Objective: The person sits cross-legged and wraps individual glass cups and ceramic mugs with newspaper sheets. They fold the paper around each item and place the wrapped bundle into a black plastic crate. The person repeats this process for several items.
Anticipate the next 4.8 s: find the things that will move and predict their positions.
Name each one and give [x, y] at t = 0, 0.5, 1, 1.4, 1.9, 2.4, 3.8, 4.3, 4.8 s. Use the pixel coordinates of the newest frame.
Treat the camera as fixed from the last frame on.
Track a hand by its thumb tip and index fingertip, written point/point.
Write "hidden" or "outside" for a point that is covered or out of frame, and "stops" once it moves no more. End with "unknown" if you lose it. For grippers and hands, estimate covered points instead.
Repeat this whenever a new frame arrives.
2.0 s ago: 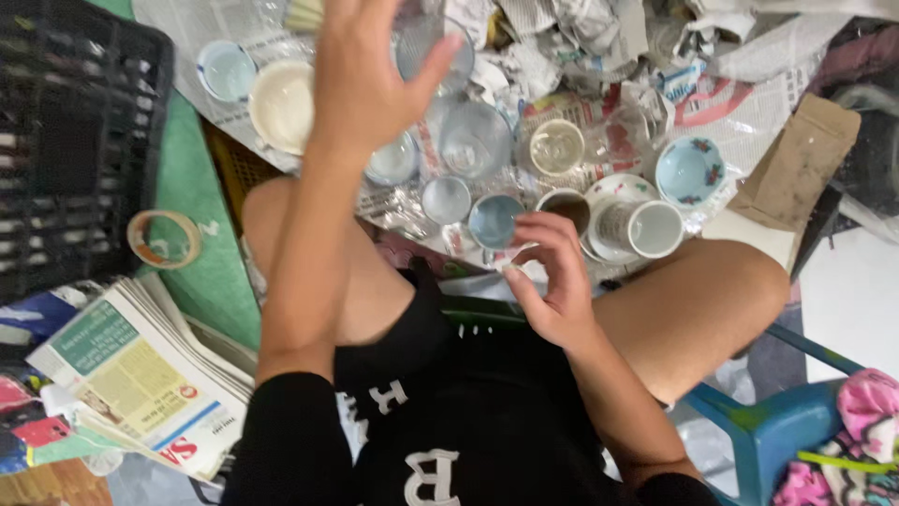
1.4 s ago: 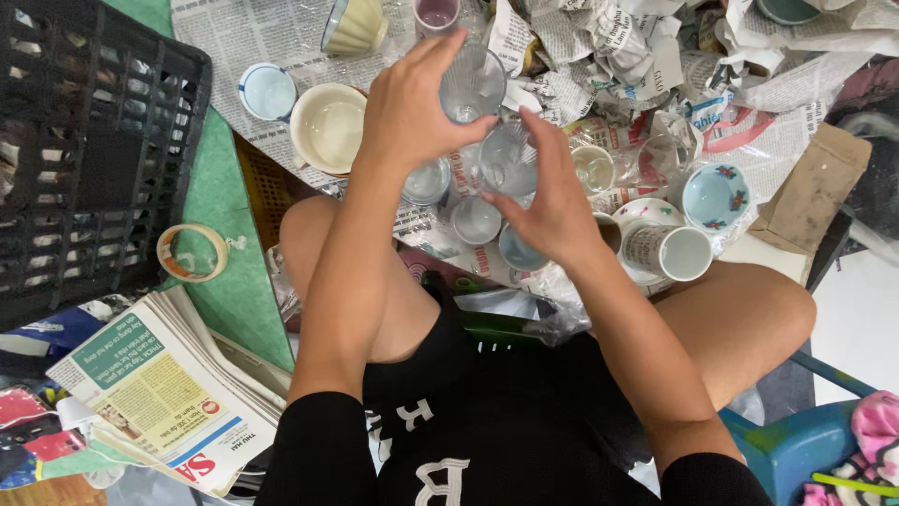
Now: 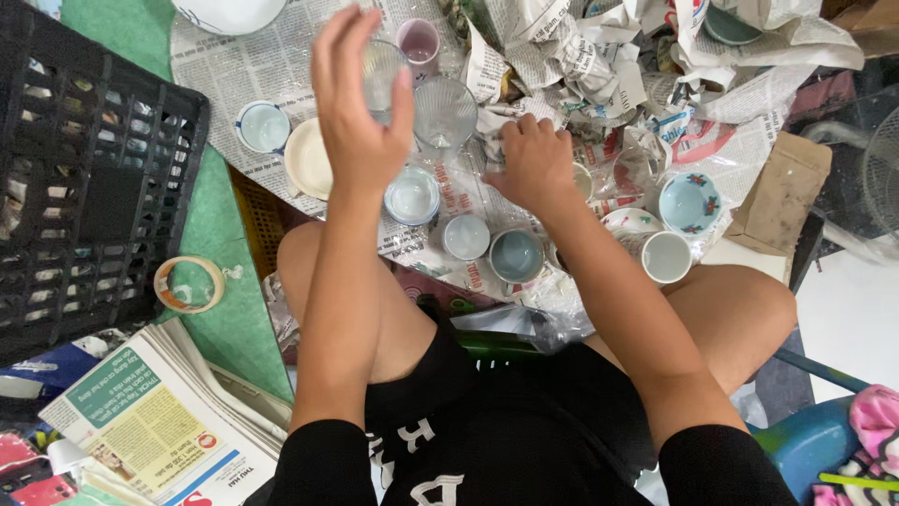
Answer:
torn newspaper sheet with blue print: [508, 124] [511, 132] [596, 143] [599, 222] [571, 205] [577, 233] [511, 129] [529, 160] [600, 236]
left hand: [403, 58]/outside [446, 76]/[435, 15] [547, 170]/[536, 146] [585, 209]/[602, 171] [483, 172]/[533, 174] [548, 205]/[572, 207] [443, 141]/[485, 164] [489, 180]/[498, 176] [540, 235]/[544, 168]
right hand: [494, 171]/[511, 135] [520, 136]/[529, 119] [623, 161]/[638, 142] [620, 261]/[653, 258] [659, 218]/[676, 213] [589, 249]/[596, 223] [535, 169]/[512, 146] [615, 205]/[599, 198] [636, 246]/[649, 215]

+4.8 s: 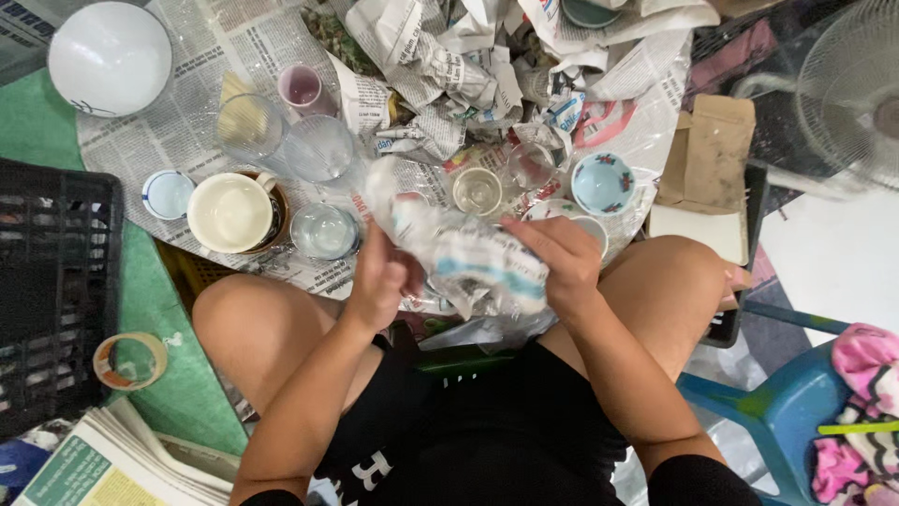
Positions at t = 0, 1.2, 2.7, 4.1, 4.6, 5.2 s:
torn newspaper sheet with blue print: [461, 250] [448, 265] [422, 258] [447, 263] [457, 267] [472, 288]
left hand: [403, 263]/[406, 198] [374, 208]/[382, 210] [345, 206]/[356, 188] [385, 267]/[393, 250] [358, 292]/[387, 255] [437, 281]/[420, 273]
right hand: [513, 247]/[511, 218] [520, 229]/[517, 207] [504, 237]/[503, 206] [536, 235]/[514, 237] [534, 243]/[515, 229] [505, 239]/[511, 201]

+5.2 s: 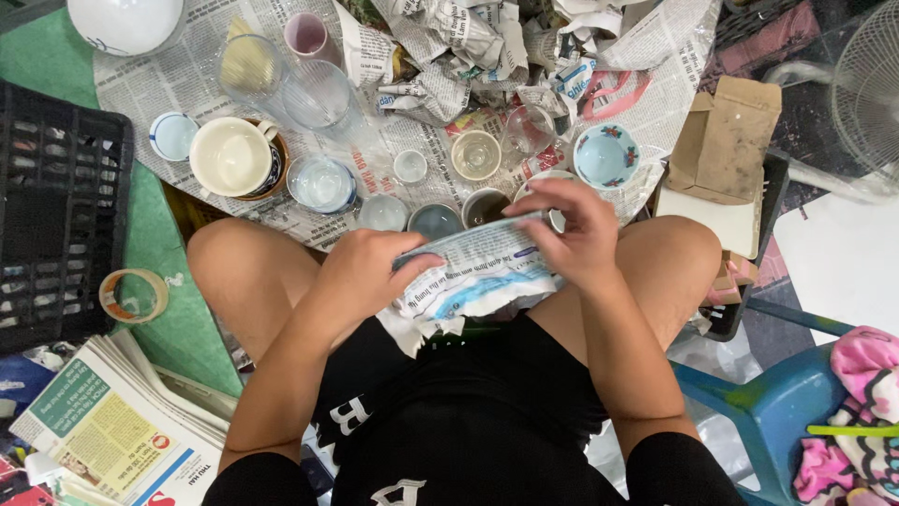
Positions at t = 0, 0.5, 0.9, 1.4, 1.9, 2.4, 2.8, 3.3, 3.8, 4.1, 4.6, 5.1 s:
torn newspaper sheet with blue print: [475, 271] [446, 246] [458, 249] [467, 236] [456, 192] [453, 188] [473, 235] [469, 243] [469, 249] [457, 267] [457, 260] [458, 255]
left hand: [440, 262]/[424, 253] [403, 244]/[385, 235] [419, 261]/[412, 227] [440, 238]/[433, 231] [434, 216]/[432, 210] [421, 212]/[425, 215] [424, 220]/[431, 208] [400, 222]/[425, 224] [453, 253]/[449, 233] [445, 245]/[443, 229] [437, 232]/[427, 235] [428, 238]/[428, 238]
right hand: [513, 225]/[522, 186] [512, 228]/[518, 211] [525, 213]/[527, 203] [534, 203]/[551, 170] [511, 221]/[526, 170] [499, 236]/[498, 198] [511, 216]/[510, 198] [534, 210]/[516, 215] [494, 249]/[490, 218] [486, 249]/[481, 230] [483, 223]/[484, 210] [495, 211]/[494, 212]

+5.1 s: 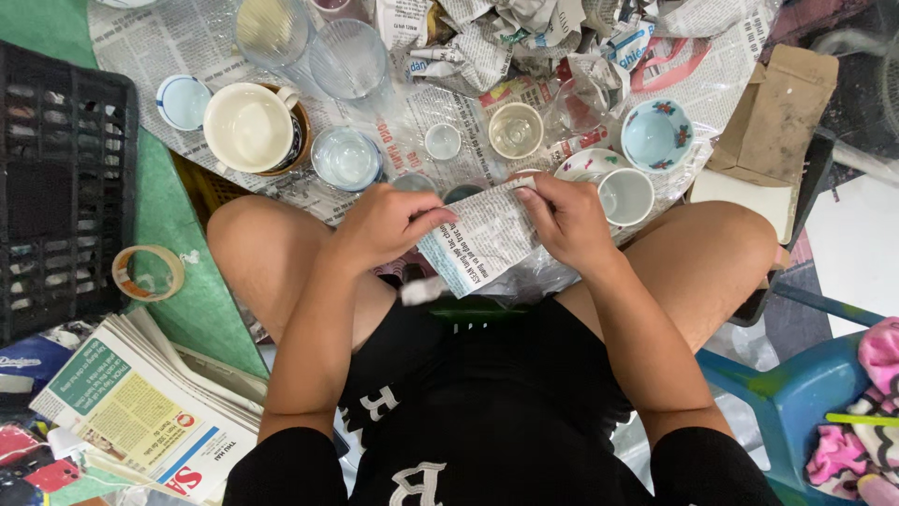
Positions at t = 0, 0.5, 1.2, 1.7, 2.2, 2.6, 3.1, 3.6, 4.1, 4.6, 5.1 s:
torn newspaper sheet with blue print: [480, 236] [487, 236] [478, 190] [490, 213] [483, 215] [489, 203] [490, 240] [491, 222] [481, 221] [483, 211] [465, 204]
left hand: [450, 217]/[449, 216] [470, 231]/[456, 224] [459, 206]/[456, 206] [449, 205]/[463, 195] [439, 199]/[462, 198] [462, 198]/[465, 180] [477, 219]/[476, 206] [469, 226]/[476, 206] [446, 214]/[475, 207] [462, 220]/[483, 192] [460, 206]/[460, 195]
right hand: [522, 190]/[520, 192] [512, 214]/[521, 154] [504, 203]/[503, 191] [519, 204]/[510, 186] [527, 198]/[511, 193] [519, 203]/[524, 162] [509, 213]/[505, 193] [507, 218]/[519, 168] [523, 216]/[498, 192] [505, 220]/[503, 189] [558, 200]/[566, 165]

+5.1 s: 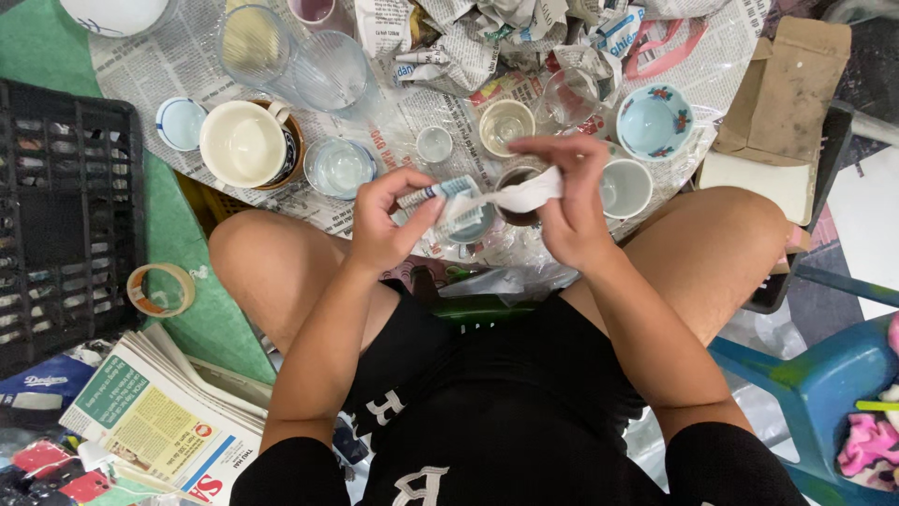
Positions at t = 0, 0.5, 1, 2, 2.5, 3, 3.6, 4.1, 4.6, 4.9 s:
torn newspaper sheet with blue print: [447, 198] [471, 226] [475, 206] [465, 215] [465, 205] [465, 204] [462, 214] [65, 217] outside hidden
left hand: [443, 200]/[442, 189] [475, 234]/[463, 223] [463, 220]/[439, 213] [436, 217]/[469, 219] [466, 219]/[460, 186] [461, 212]/[458, 190] [457, 227]/[460, 199] [57, 225]/[8, 219] outside outside
right hand: [541, 186]/[544, 150] [517, 174]/[530, 161] [488, 219]/[489, 202] [492, 222]/[476, 192] [481, 211]/[476, 187] [478, 210]/[473, 192] [479, 214]/[477, 196] [356, 325]/[322, 283] [292, 410]/[248, 383] [298, 421]/[256, 396]

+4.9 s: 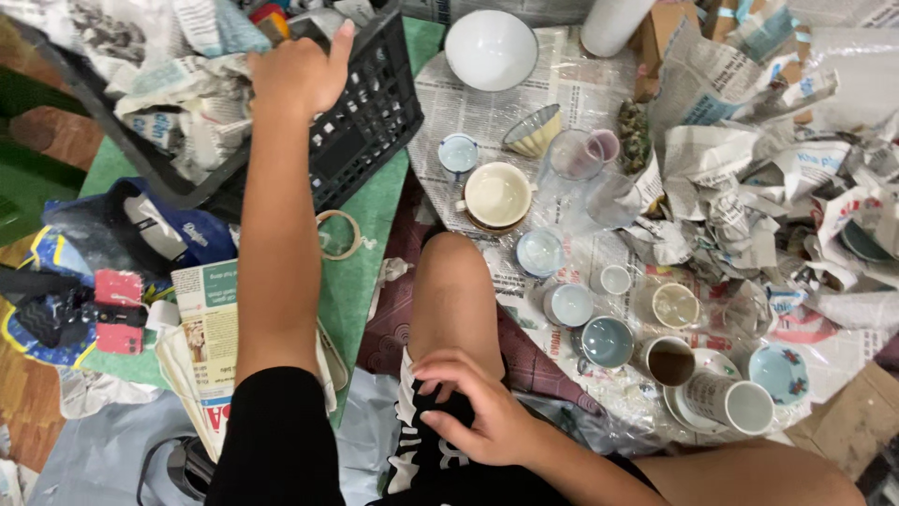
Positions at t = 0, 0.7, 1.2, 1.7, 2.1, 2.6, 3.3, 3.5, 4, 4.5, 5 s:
newspaper bundle with yellow print: [733, 214] [733, 214] [733, 214] [733, 214] [711, 168] [706, 166] [646, 278] [639, 270] [644, 278] [640, 297] [630, 307]
left hand: [348, 29]/[315, 64] [644, 469]/[663, 457] outside/[610, 502] [667, 388]/[660, 385] [659, 311]/[680, 297] [652, 310]/[680, 296] [635, 258]/[640, 241] [643, 291]/[638, 265] [629, 269]/[622, 275] [629, 277]/[610, 282] [619, 280]/[607, 282]
right hand: [430, 416]/[421, 374] [522, 371]/[515, 347] [609, 352]/[610, 328] [651, 300]/[653, 271] [680, 196]/[716, 153] [702, 187]/[715, 157] [641, 315]/[643, 271] [614, 317]/[641, 272] [647, 312]/[645, 270] [665, 309]/[628, 285] [636, 332]/[619, 290]

